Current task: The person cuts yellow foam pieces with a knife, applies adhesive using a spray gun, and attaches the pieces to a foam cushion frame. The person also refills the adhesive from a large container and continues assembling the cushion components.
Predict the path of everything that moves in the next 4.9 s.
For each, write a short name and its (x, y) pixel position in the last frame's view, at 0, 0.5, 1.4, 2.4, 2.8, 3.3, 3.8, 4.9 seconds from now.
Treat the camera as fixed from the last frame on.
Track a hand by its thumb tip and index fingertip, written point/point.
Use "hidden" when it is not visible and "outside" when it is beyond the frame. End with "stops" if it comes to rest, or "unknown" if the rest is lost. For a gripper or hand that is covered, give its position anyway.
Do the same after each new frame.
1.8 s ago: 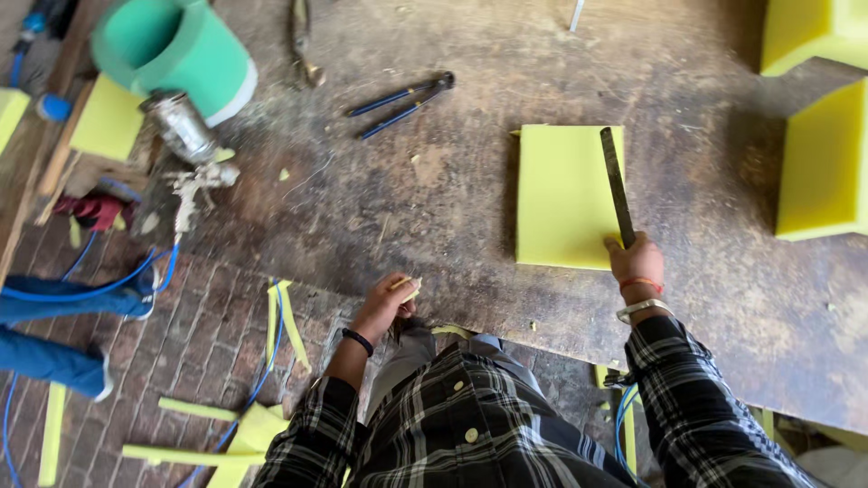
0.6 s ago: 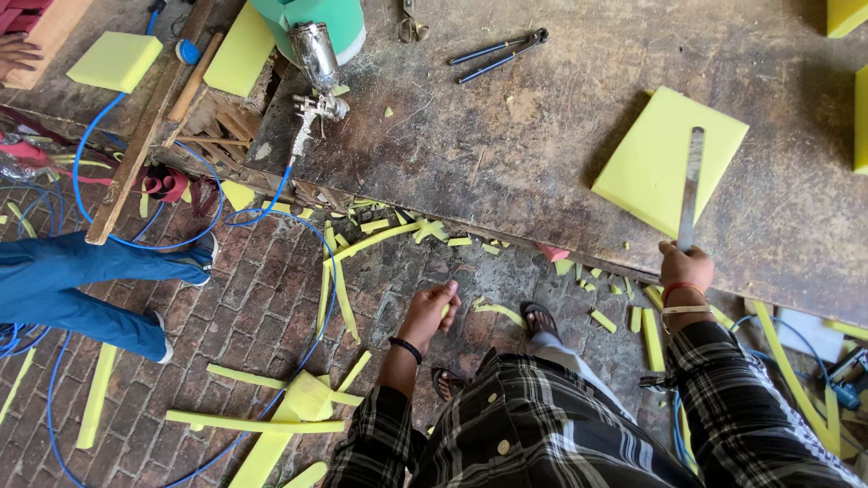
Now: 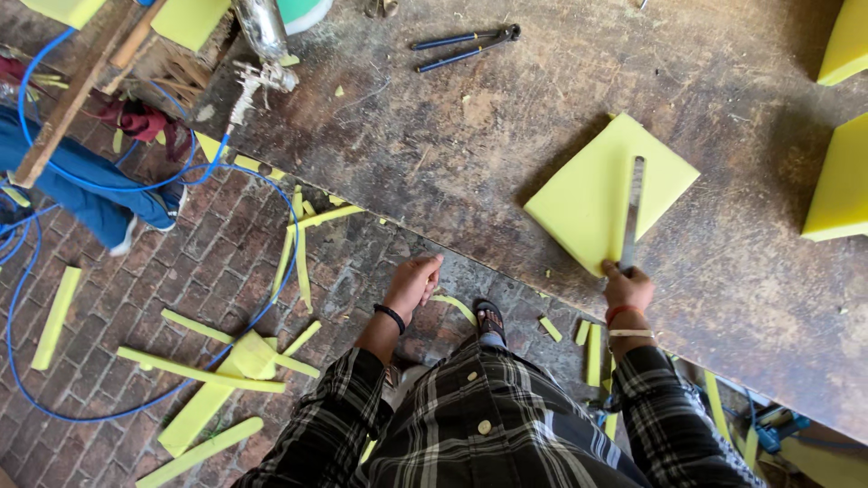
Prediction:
long flat metal blade: (633, 214) (608, 215) (396, 166) (390, 153) stops
metal spray gun with cup: (264, 57) (264, 57) (264, 57) (267, 43) (272, 93) (232, 125) (226, 117) (268, 139)
round metal cup lid: outside outside outside outside (267, 52) (110, 49) (135, 54) (144, 17)
blue spray gun air hose: (278, 291) (278, 291) (278, 291) (225, 211) (215, 257) (243, 227) (234, 239) (264, 255)
left hand: (438, 257)/(430, 280) (425, 262)/(417, 289) (260, 295)/(268, 296) (207, 229)/(214, 225) (161, 131)/(147, 77) (142, 118)/(202, 37) (162, 123)/(199, 46) (132, 16)/(199, 35)
right hand: (603, 254)/(609, 265) (595, 270)/(614, 264) (402, 208)/(417, 186) (259, 110)/(297, 102) (279, 160)/(296, 139) (264, 183)/(279, 153) (263, 171)/(274, 147) (288, 184)/(296, 165)

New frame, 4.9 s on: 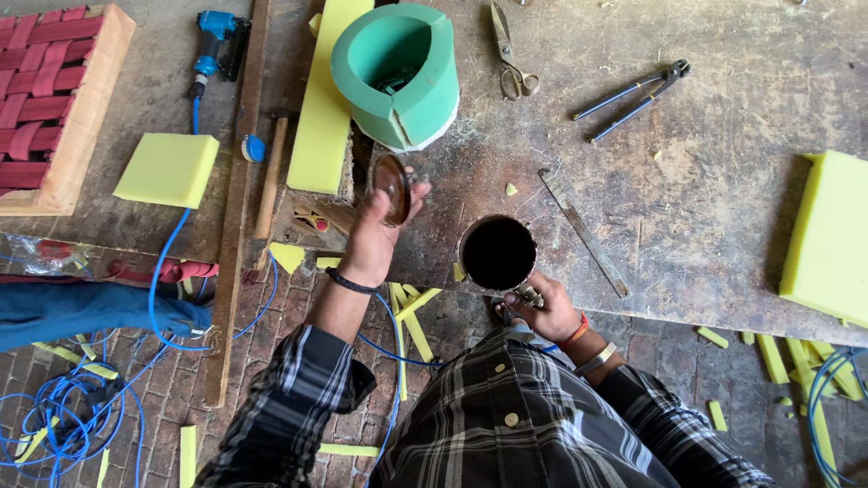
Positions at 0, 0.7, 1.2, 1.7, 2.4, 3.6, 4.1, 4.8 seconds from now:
metal spray gun with cup: (502, 264) (605, 191) (443, 197) outside outside outside outside outside
round metal cup lid: (391, 190) (422, 226) (395, 215) (395, 215) hidden hidden hidden hidden
blue spray gun air hose: (400, 352) (457, 359) (344, 350) outside outside outside outside outside
left hand: (379, 193)/(405, 179) (402, 218)/(432, 227) (380, 342)/(394, 337) outside outside outside outside outside
right hand: (507, 300)/(505, 275) (580, 249)/(584, 225) (469, 248)/(456, 237) outside/(296, 476) outside outside outside outside

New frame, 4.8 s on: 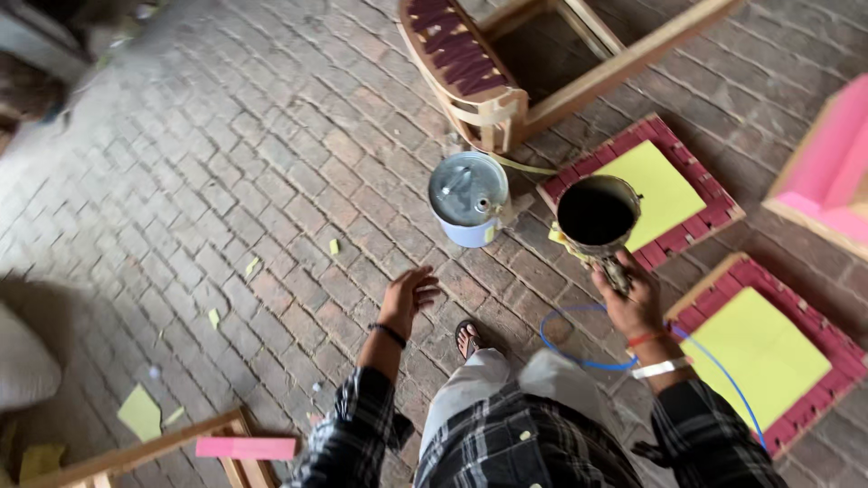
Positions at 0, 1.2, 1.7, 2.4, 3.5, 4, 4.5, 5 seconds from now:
metal spray gun with cup: (598, 228) (506, 274) (503, 305) (520, 307) (506, 208) (496, 222) (494, 229) (495, 234)
large pale blue adhesive can: (469, 198) (467, 233) (469, 234) (422, 128) (480, 76) (482, 96) (475, 107) (472, 115)
blue spray gun air hose: (556, 346) (574, 296) (591, 321) (600, 334) (580, 300) (587, 312) (585, 322) (585, 324)
left hand: (419, 272)/(431, 270) (461, 222)/(456, 222) (476, 223)/(465, 230) (415, 97)/(403, 102) (493, 92)/(486, 108) (490, 146)/(485, 155) (485, 169)/(481, 170) (481, 185)/(479, 183)
right hand: (593, 272)/(606, 255) (488, 286)/(502, 288) (481, 316)/(499, 314) (492, 318)/(518, 318) (495, 240)/(513, 233) (487, 251)/(503, 243) (487, 259)/(504, 248) (488, 263)/(505, 251)

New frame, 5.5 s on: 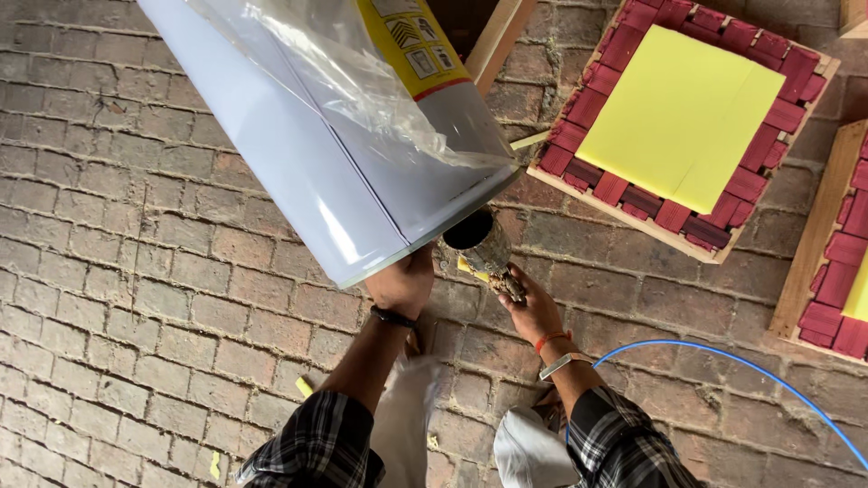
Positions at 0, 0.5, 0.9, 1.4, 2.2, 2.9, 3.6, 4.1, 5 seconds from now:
metal spray gun with cup: (483, 247) (489, 239) (490, 206) (494, 209) (488, 202) (481, 172) (430, 175) (382, 189) (419, 169)
large pale blue adhesive can: (346, 122) (349, 133) (362, 146) (367, 142) (374, 157) (359, 118) (234, 170) (83, 233) (267, 329)
blue spray gun air hose: (705, 348) (684, 320) (681, 327) (691, 327) (689, 330) (666, 324) hidden hidden hidden
left hand: (431, 234)/(412, 227) (427, 231)/(425, 221) (449, 220)/(441, 208) (458, 209)/(443, 197) (447, 176)/(430, 160) (377, 70)/(373, 105) (155, 83)/(207, 127) outside (202, 275)/(209, 285)
right hand: (499, 296)/(510, 263) (507, 278)/(512, 249) (505, 251)/(509, 220) (509, 257)/(513, 225) (505, 251)/(509, 220) (497, 225)/(503, 192) (458, 234)/(459, 193) (433, 249)/(430, 205) (451, 225)/(450, 192)

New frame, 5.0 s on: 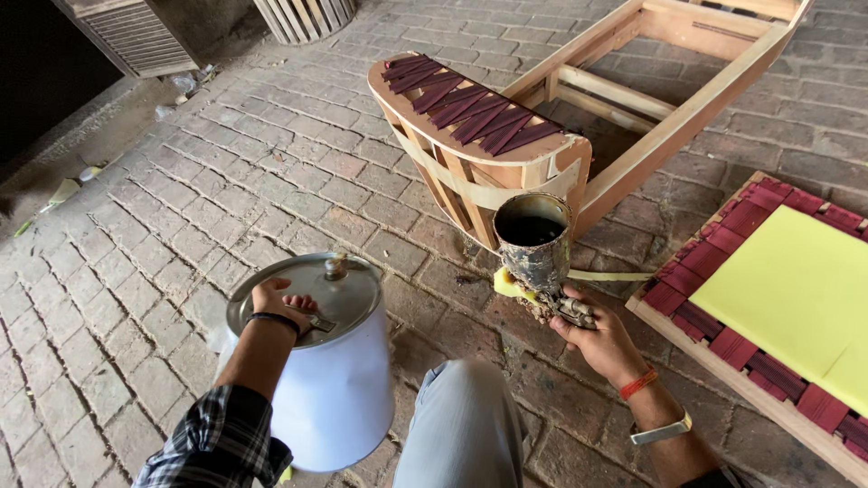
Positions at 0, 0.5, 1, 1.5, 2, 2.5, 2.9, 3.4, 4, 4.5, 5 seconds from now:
metal spray gun with cup: (536, 253) (556, 257) (570, 258) (644, 299) hidden hidden hidden hidden hidden hidden hidden
large pale blue adhesive can: (319, 355) (419, 299) (425, 297) (430, 314) (430, 314) hidden hidden hidden hidden hidden hidden
left hand: (289, 282)/(287, 294) (376, 276)/(379, 285) (401, 289)/(404, 288) (382, 312)/(389, 318) outside unknown
right hand: (554, 318)/(558, 288) (568, 323)/(579, 294) (572, 318)/(581, 289) (625, 357)/(629, 346) unknown

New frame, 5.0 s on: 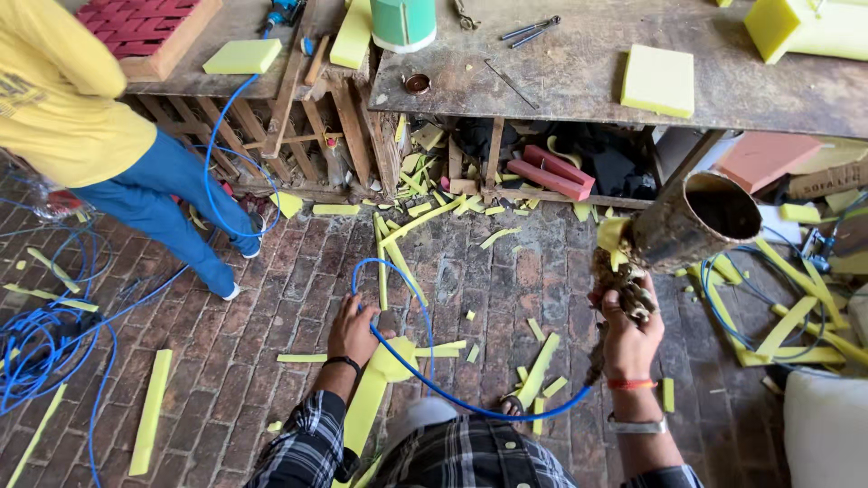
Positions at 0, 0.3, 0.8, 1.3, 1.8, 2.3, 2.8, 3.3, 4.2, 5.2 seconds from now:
metal spray gun with cup: (671, 237) (649, 164) (566, 85) (551, 84) (539, 85) (544, 62) (549, 70) (539, 68) (531, 66) (566, 85)
round metal cup lid: (416, 84) (416, 84) (416, 84) (422, 88) (470, 33) outside outside (543, 32) (535, 30) outside
blue spray gun air hose: (380, 339) (410, 303) (405, 189) (415, 145) (437, 130) (472, 138) (504, 150) (504, 146) (491, 137) (507, 146)
left hand: (392, 335)/(377, 310) (392, 299)/(392, 286) (414, 165)/(401, 168) (436, 104)/(407, 95) (470, 47)/(460, 50) outside (585, 21)/outside outside outside (581, 38)/outside
right hand: (610, 290)/(618, 273) (600, 219)/(617, 198) (538, 130)/(549, 117) (524, 115)/(533, 107) (523, 112)/(532, 105) (532, 102)/(545, 86) (555, 112)/(562, 96) (555, 102)/(559, 79) (544, 102)/(548, 80) (575, 119)/(571, 103)

